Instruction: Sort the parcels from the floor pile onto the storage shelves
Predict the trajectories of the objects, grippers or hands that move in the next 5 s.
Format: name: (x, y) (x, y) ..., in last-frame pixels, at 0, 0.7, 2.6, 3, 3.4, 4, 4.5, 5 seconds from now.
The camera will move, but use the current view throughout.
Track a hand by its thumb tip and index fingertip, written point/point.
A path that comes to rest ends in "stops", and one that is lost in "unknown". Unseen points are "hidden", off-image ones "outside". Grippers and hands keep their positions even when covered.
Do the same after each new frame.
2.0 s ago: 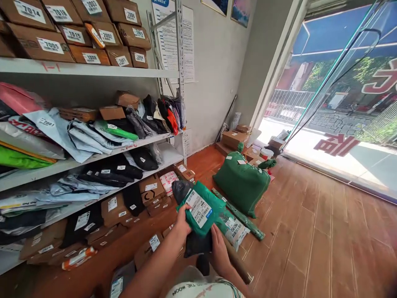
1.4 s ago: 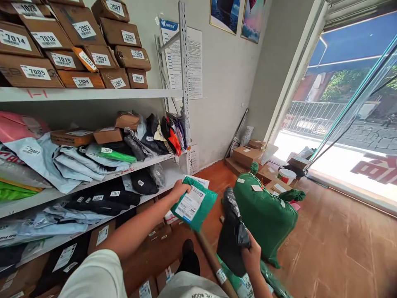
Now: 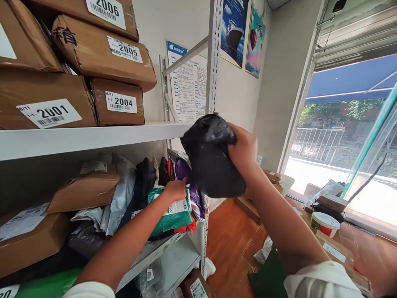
black plastic mailer bag: (213, 157) (192, 174) hidden hidden hidden hidden hidden hidden
left hand: (184, 191)/(187, 180) (183, 191)/(185, 190) unknown
right hand: (232, 144)/(223, 128) (198, 175)/(192, 166) unknown

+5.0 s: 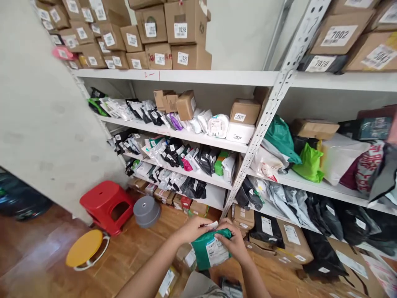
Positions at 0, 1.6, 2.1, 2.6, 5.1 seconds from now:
teal mailer bag with white label: (211, 248) (206, 113) (207, 115) (205, 118) hidden
small white mailer: (212, 226) (206, 105) (207, 107) (203, 111) hidden
right hand: (217, 236)/(217, 235) (207, 106)/(217, 100) (211, 108)/(213, 104) (203, 113)/(204, 112) unknown

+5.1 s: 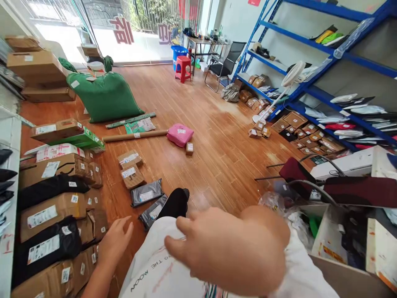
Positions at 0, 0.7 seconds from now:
left hand: (130, 222)/(131, 217) (144, 141)/(144, 145)

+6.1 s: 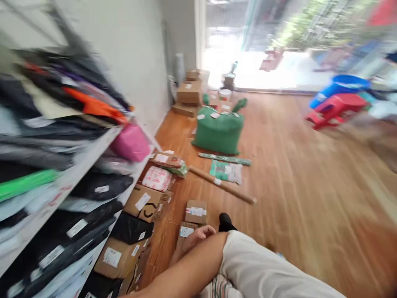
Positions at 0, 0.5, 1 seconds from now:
left hand: (206, 239)/(212, 233) outside/(295, 295) (285, 273)/(284, 274)

